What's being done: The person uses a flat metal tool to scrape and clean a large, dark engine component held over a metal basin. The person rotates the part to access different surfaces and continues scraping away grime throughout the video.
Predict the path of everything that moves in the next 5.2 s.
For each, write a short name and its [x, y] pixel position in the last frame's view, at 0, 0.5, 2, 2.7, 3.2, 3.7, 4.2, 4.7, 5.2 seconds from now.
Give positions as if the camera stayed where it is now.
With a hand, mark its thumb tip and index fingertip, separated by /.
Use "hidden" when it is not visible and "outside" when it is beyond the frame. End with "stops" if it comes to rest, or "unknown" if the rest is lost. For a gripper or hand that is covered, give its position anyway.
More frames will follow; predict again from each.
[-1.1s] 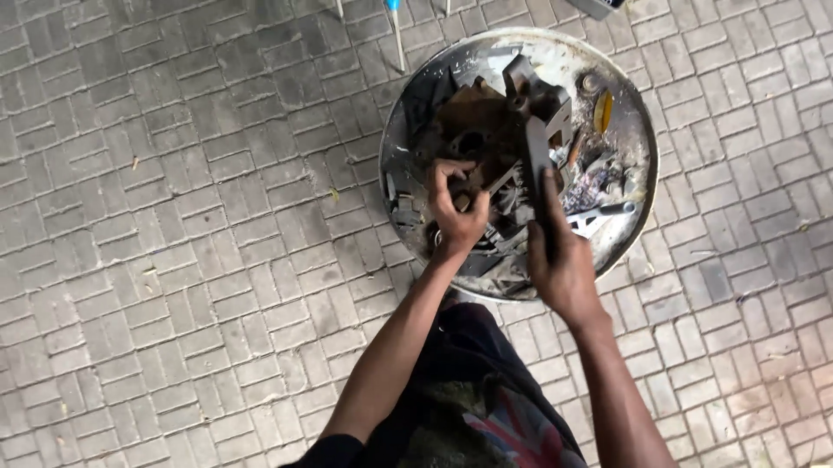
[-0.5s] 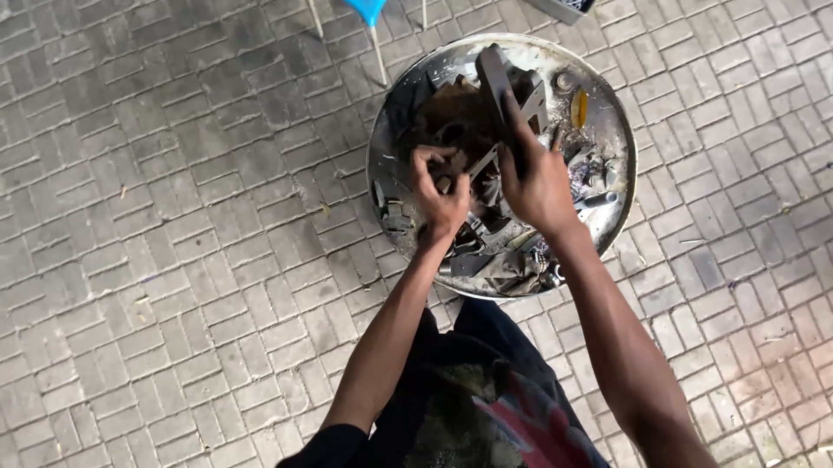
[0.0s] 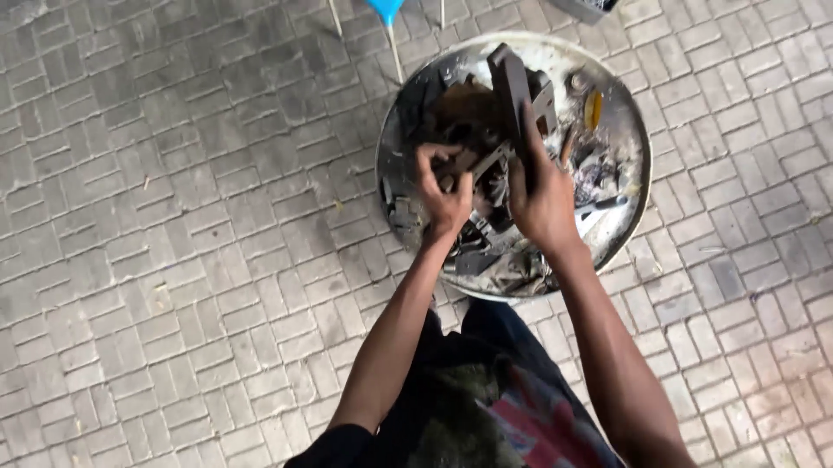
flat dark metal bar tool: [517, 109] [515, 171] [507, 151] [505, 115] [520, 147] [505, 128] [489, 113] [516, 137] [514, 244]
right hand: [511, 164]/[517, 101] [520, 217]/[514, 159] [509, 196]/[496, 137] [512, 151]/[504, 95] [525, 178]/[509, 132] [510, 152]/[493, 112] [495, 143]/[480, 93] [514, 172]/[519, 116] [498, 268]/[500, 228]

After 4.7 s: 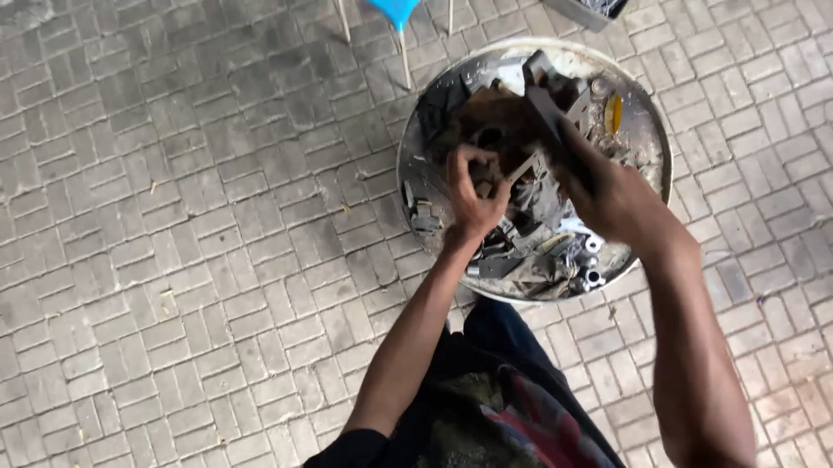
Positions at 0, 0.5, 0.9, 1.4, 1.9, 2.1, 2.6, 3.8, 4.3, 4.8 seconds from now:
flat dark metal bar tool: [560, 139] [552, 244] [571, 280] [573, 143] [544, 139] [540, 140] [532, 113] [552, 129] [572, 156] [544, 130]
large dark engine component: [510, 133] [518, 140] [521, 142] [522, 142] [513, 128] [507, 114] [510, 124] [523, 134] [523, 138] [512, 133]
right hand: [559, 173]/[561, 120] [537, 268]/[537, 229] [571, 305]/[581, 270] [557, 187]/[576, 134] [524, 190]/[535, 132] [532, 193]/[531, 135] [541, 153]/[518, 120] [560, 156]/[544, 105] [584, 213]/[555, 151] [548, 154]/[542, 117]

